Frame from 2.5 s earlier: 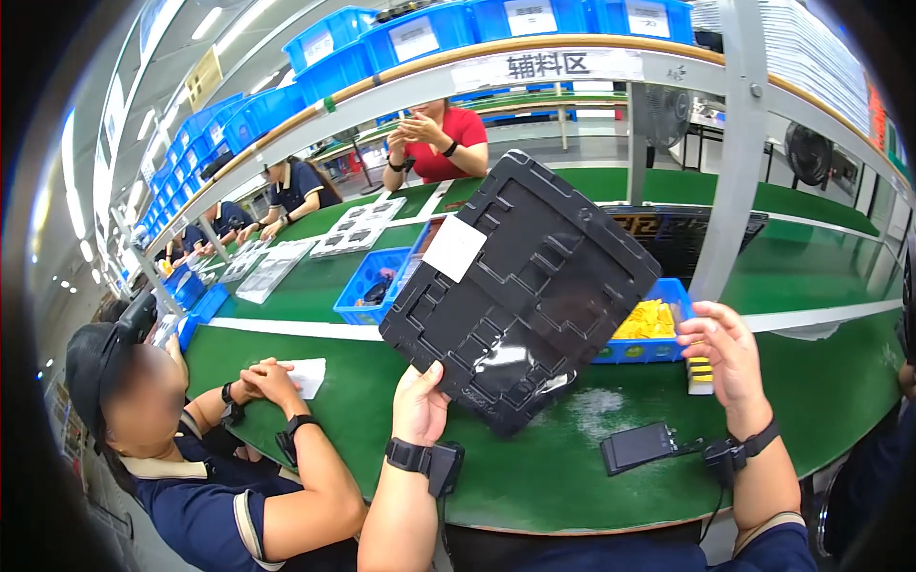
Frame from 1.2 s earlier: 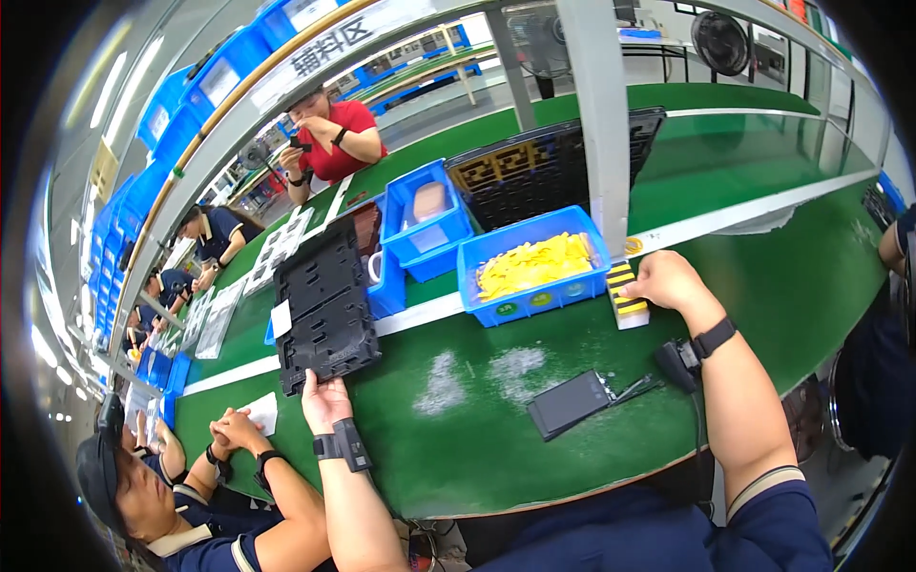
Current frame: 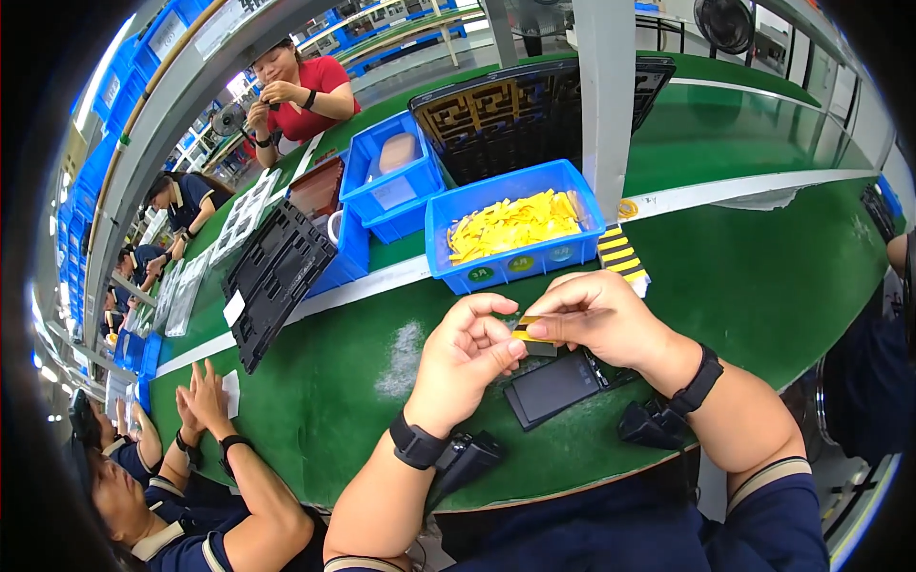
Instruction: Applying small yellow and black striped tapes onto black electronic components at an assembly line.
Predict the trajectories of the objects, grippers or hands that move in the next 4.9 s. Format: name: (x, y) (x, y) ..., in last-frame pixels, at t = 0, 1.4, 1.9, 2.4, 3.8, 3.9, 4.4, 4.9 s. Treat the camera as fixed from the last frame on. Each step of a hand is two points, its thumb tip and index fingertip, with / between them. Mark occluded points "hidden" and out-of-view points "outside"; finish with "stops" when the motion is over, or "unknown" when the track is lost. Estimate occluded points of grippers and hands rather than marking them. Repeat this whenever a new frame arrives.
yellow and black striped tape sheet: (532, 329) (541, 322) (566, 311) (574, 293) (565, 313) (564, 314) (555, 313) (557, 297)
black battery with flex cable: (552, 386) (537, 373) (519, 371) (518, 372) (521, 376) (521, 377) (511, 371) (511, 368)
left hand: (520, 345)/(509, 306) (544, 394)/(524, 348) (520, 353)/(520, 330) (518, 355)/(520, 325) (523, 356)/(519, 327) (523, 356)/(519, 327) (513, 353)/(506, 324) (508, 353)/(507, 326)
right hand: (532, 326)/(521, 309) (557, 326)/(544, 310) (547, 328)/(542, 309) (545, 329)/(541, 311) unknown

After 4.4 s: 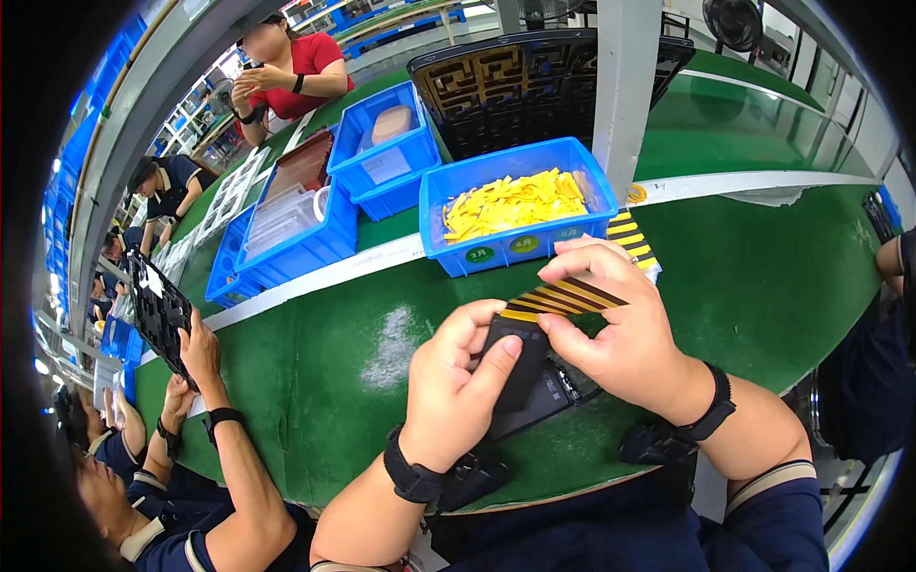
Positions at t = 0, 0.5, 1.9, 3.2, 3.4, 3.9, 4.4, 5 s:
yellow and black striped tape sheet: (564, 299) (568, 281) (569, 332) (546, 312) (557, 286) (556, 287) (574, 322) (571, 321)
black battery with flex cable: (517, 362) (516, 359) (526, 355) (346, 337) stops
black battery with flex cable: (541, 402) (541, 402) (541, 402) (541, 402) (541, 402) (550, 387) (517, 363) (518, 364)
left hand: (517, 342)/(510, 309) (512, 342)/(511, 312) (533, 354)/(522, 312) (508, 341)/(505, 310) (485, 326)/(480, 305) (558, 413)/(549, 359) (524, 346)/(514, 319) (523, 346)/(517, 319)
right hand: (548, 321)/(555, 294) (582, 296)/(581, 289) (550, 335)/(558, 309) (539, 328)/(535, 308) (554, 297)/(553, 276) (558, 297)/(552, 276) (562, 308)/(553, 300) (560, 315)/(545, 306)

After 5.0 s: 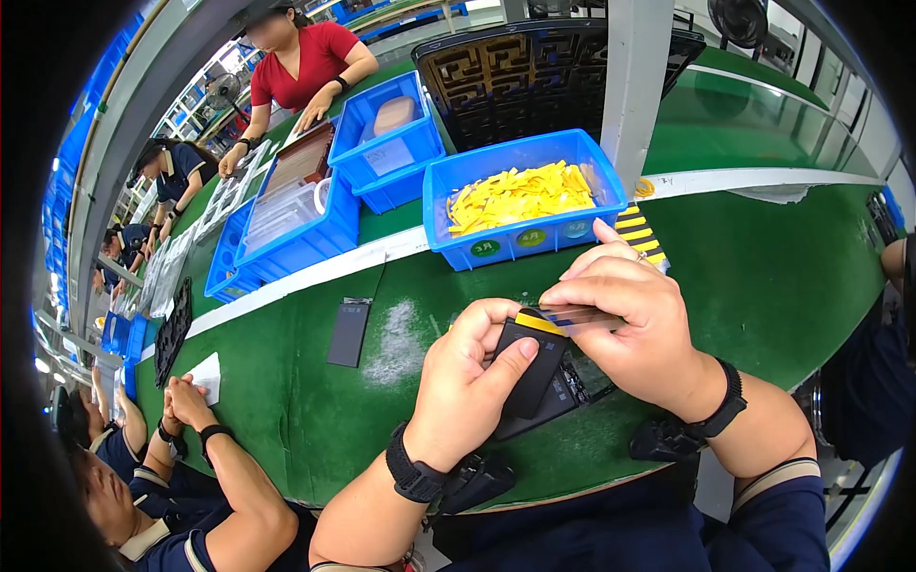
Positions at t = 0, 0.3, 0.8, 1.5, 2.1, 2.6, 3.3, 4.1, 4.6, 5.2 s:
yellow and black striped tape sheet: (580, 317) (568, 304) (545, 362) (556, 360) (573, 334) (553, 315) (544, 312) (486, 298) (555, 321) (561, 281)
black battery with flex cable: (528, 363) (533, 363) (522, 339) (524, 337) (535, 347) (468, 310) (349, 334) stops
left hand: (530, 343)/(524, 315) (544, 349)/(536, 323) (519, 342)/(518, 311) (523, 344)/(510, 300) (533, 351)/(527, 313) (451, 302)/(445, 279) (510, 337)/(506, 290) (460, 309)/(459, 286) (512, 344)/(511, 305) (511, 362)/(500, 319)
right hand: (569, 311)/(553, 302) (556, 323)/(555, 302) (575, 318)/(572, 311) (565, 339)/(565, 329) (569, 331)/(568, 308) (564, 329)/(574, 316) (548, 340)/(546, 322) (560, 297)/(556, 290) (550, 297)/(536, 274) (565, 291)/(559, 269)

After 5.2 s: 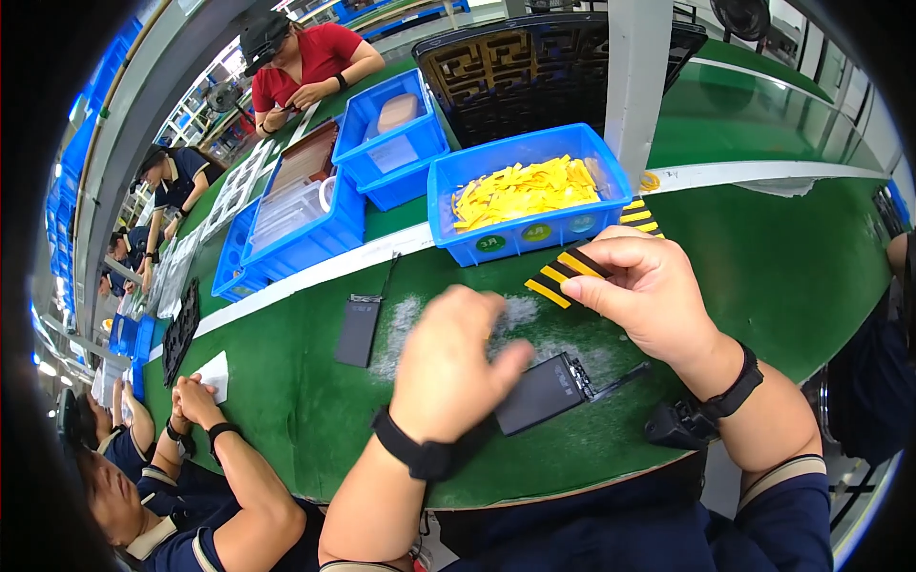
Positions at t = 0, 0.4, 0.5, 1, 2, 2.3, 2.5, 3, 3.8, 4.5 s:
yellow and black striped tape sheet: (564, 276) (557, 305) (557, 302) (570, 302) (567, 289) (571, 335) (547, 327) (546, 327) (551, 307) (546, 303)
black battery with flex cable: (542, 393) (529, 357) (529, 354) (532, 357) (526, 356) (521, 328) (517, 338) (529, 330) (361, 313) (351, 331)
left hand: (516, 358)/(504, 315) (544, 360)/(524, 317) (541, 344)/(529, 309) (535, 337)/(534, 310) (526, 337)/(522, 309) (521, 323)/(517, 293) (527, 333)/(514, 292) (533, 337)/(526, 295) (351, 281)/(348, 268) (500, 316)/(497, 292)
right hand: (568, 286)/(562, 263) (568, 308)/(564, 291) (568, 303)/(563, 290) (567, 304)/(559, 294) (585, 296)/(578, 290) (560, 330)/(562, 326) (558, 332)/(564, 324) (568, 325)/(558, 303) (564, 321)/(572, 307) (556, 309)/(555, 293)

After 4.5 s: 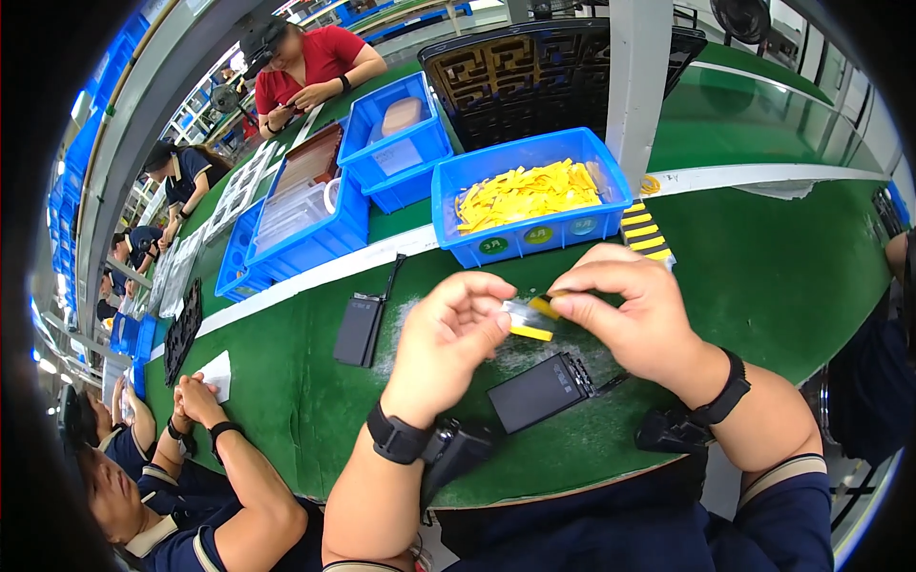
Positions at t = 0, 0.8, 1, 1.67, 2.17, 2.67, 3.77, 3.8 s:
yellow and black striped tape sheet: (551, 303) (555, 304) (557, 308) (566, 307) (547, 299) (559, 332) hidden hidden
black battery with flex cable: (537, 393) (538, 364) (533, 358) (535, 361) (524, 348) (525, 334) (523, 348) (527, 344)
left hand: (505, 316)/(502, 292) (547, 350)/(541, 328) (536, 335)/(533, 315) (538, 338)/(531, 316) (520, 328)/(516, 303) (522, 320)/(516, 294) (522, 334)/(511, 304) (519, 336)/(507, 305)
right hand: (560, 308)/(559, 293) (565, 304)/(560, 288) (564, 308)/(558, 295) (559, 314)/(560, 300) (568, 312)/(570, 299) (562, 330)/(559, 327) (558, 317)/(568, 308) (552, 318)/(562, 308)

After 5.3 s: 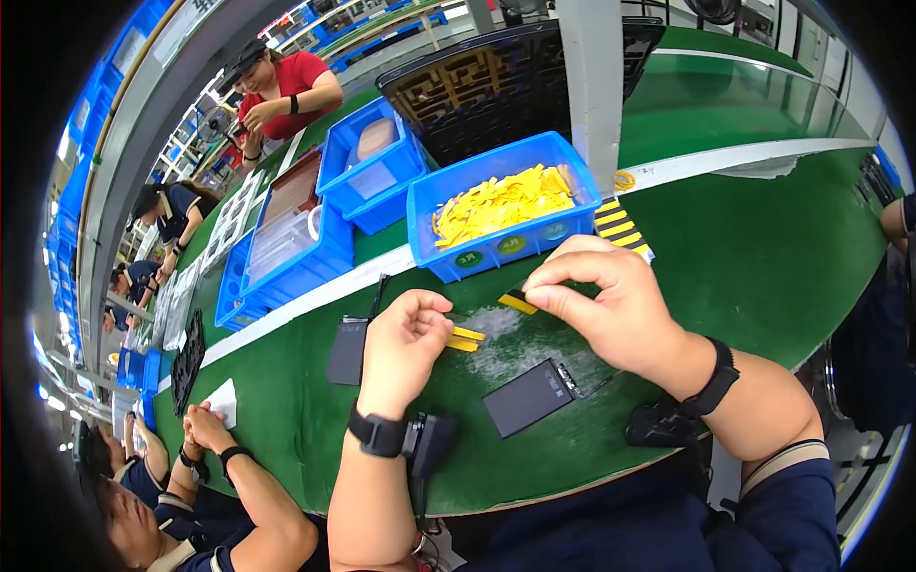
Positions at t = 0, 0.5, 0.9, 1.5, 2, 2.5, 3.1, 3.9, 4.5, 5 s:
yellow and black striped tape sheet: (521, 300) (526, 306) (522, 315) (532, 320) hidden hidden hidden hidden hidden hidden
black battery with flex cable: (528, 398) (554, 382) (544, 377) (513, 359) (524, 360) hidden hidden (494, 349) (514, 360) (520, 356)
left hand: (455, 325)/(451, 303) (550, 408)/(548, 356) (550, 393)/(540, 353) (513, 339)/(514, 314) (508, 344)/(505, 310) (462, 329)/(458, 299) (455, 322)/(457, 293) (523, 338)/(507, 289) (535, 333)/(524, 301) (529, 340)/(515, 308)
right hand: (540, 297)/(534, 293) (542, 306)/(536, 297) (540, 312)/(533, 303) (545, 310)/(536, 303) (529, 320)/(530, 309) (491, 318)/(486, 296) (454, 338)/(459, 308) (551, 330)/(547, 324) (560, 313)/(544, 301) (558, 312)/(550, 300)

